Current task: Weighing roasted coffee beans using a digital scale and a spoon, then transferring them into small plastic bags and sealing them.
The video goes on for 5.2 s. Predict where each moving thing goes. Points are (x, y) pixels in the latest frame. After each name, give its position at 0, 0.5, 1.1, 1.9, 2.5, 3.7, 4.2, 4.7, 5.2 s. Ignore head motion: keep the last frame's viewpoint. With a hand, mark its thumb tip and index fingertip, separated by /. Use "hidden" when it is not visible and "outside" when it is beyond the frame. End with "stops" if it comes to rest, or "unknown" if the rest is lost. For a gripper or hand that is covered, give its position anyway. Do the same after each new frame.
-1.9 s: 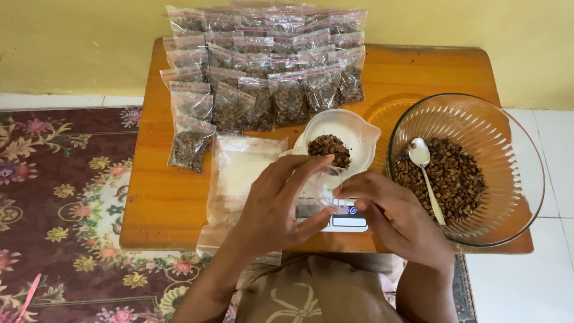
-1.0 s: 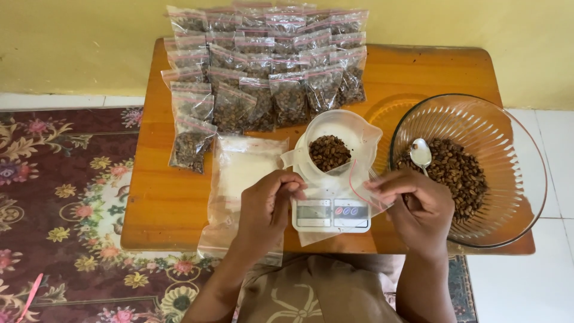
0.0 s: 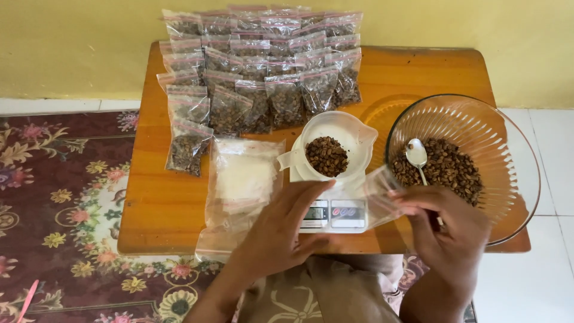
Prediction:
small clear zip bag: (370, 199) (423, 161) (382, 129) (340, 134) (338, 135) (334, 149) (341, 144) (348, 138) (357, 131)
translucent plastic measuring cup: (335, 146) (336, 147) (296, 121) (316, 109) (326, 107) (325, 79) (332, 76) (338, 75) (306, 84)
left hand: (335, 237)/(330, 183) (305, 160)/(292, 145) (258, 123)/(262, 128) (327, 69)/(311, 56) (347, 58)/(352, 53) (402, 51)/(395, 57) (403, 66)/(398, 76) (419, 66)/(411, 80) (284, 52)/(263, 61)
right hand: (407, 202)/(402, 200) (478, 165)/(465, 167) (405, 136)/(403, 136) (359, 132)/(363, 132) (355, 133)/(356, 132) (360, 138)/(361, 128) (360, 137)/(366, 145) (361, 137)/(362, 133) (377, 130)/(376, 124)

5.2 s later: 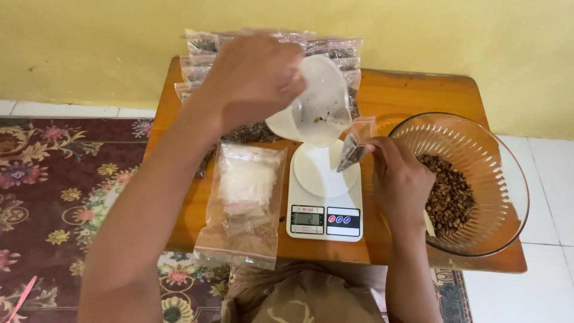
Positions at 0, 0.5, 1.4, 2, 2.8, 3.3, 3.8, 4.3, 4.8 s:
small clear zip bag: (356, 145) (395, 121) (336, 138) (335, 144) (338, 144) (340, 145) stops
translucent plastic measuring cup: (311, 100) (325, 150) stops
left hand: (294, 74)/(275, 80) (295, 139)/(293, 144) (335, 138)/(336, 138) (320, 127)/(325, 126) (324, 125)/(323, 118) (328, 127)/(329, 121) (337, 127)/(337, 124) (342, 130)/(344, 123) (345, 132)/(345, 125)
right hand: (374, 144)/(373, 139) (420, 117)/(419, 122) (340, 140)/(368, 106) (366, 131)/(364, 126) (365, 131)/(364, 128) (363, 133)/(361, 129) (359, 131)/(356, 128) (359, 132)/(357, 128) (356, 136)/(352, 130)

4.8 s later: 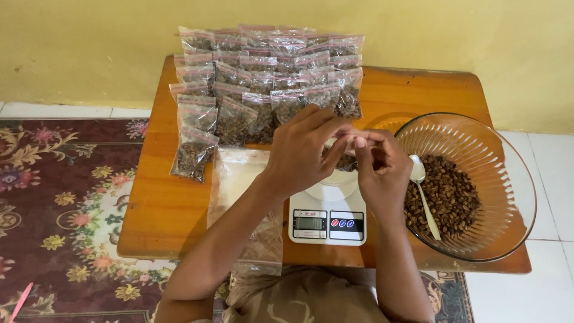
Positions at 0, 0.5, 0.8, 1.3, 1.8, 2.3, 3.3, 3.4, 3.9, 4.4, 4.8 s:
small clear zip bag: (346, 153) (339, 149) (337, 144) (337, 139) (379, 133) (377, 77) (347, 109) stops
left hand: (349, 134)/(349, 127) (331, 132)/(332, 126) (320, 127)/(327, 127) (328, 120)/(327, 122) (363, 127)/(365, 116) (364, 75)/(365, 68) (320, 86)/(326, 96) (313, 95)/(314, 99) (304, 157)/(293, 134) (311, 159)/(298, 141) (310, 157)/(299, 131)
right hand: (360, 138)/(355, 132) (367, 130)/(363, 134) (363, 130)/(361, 123) (330, 142)/(339, 141) (381, 132)/(383, 127) (462, 163)/(484, 156) (429, 221)/(433, 222) (430, 221)/(435, 220) (425, 218)/(430, 217) (428, 217)/(427, 214) (429, 217)/(430, 207)

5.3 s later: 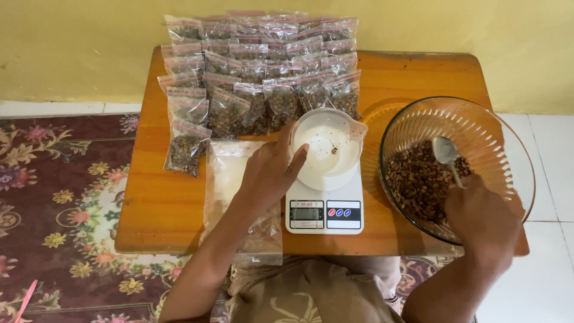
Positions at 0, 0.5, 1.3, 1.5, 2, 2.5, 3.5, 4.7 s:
metal spoon: (453, 168) (443, 186) (437, 176) (427, 184) (430, 179) (435, 178) (365, 141) (429, 181)
right hand: (465, 193)/(467, 199) (455, 200)/(455, 218) (455, 199)/(457, 205) (437, 194)/(441, 210) (451, 198)/(450, 210) (465, 202)/(455, 217) (393, 163)/(398, 168) (447, 193)/(447, 207)

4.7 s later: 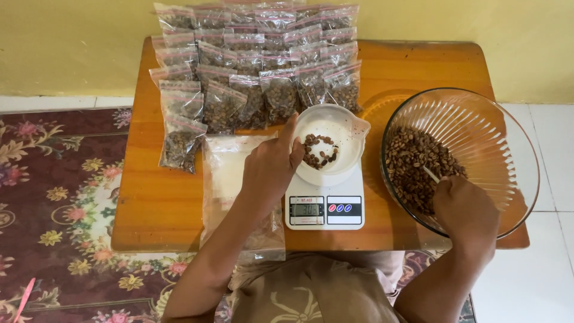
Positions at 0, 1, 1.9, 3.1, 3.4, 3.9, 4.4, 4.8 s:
metal spoon: (430, 174) (426, 153) (462, 167) (438, 172) (449, 163) (383, 147) (373, 133) (447, 157)
right hand: (449, 187)/(448, 201) (464, 175)/(459, 191) (481, 182)/(485, 192) (469, 188)/(461, 202) (486, 189)/(483, 211) (422, 168)/(420, 180) (404, 158)/(403, 165) (468, 178)/(471, 194)

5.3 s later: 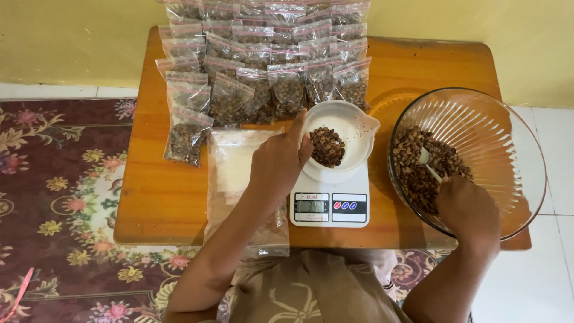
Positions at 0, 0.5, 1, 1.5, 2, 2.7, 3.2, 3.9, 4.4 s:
metal spoon: (430, 170) (436, 163) (444, 157) (376, 140) (433, 126) (433, 163) (440, 164) (428, 146) (421, 141)
left hand: (306, 137)/(301, 111) (306, 137)/(300, 110) (306, 138)/(300, 111) (307, 137)/(301, 110) (306, 138)/(300, 110) (307, 136)/(300, 109) (312, 135)/(287, 98) (290, 157)/(266, 119) (263, 255)/(254, 224)
right hand: (450, 190)/(449, 203) (460, 183)/(459, 202) (476, 181)/(472, 207) (406, 159)/(410, 171) (462, 154)/(461, 171) (454, 182)/(457, 196) (467, 184)/(464, 202) (468, 169)/(461, 190) (452, 169)/(445, 172)

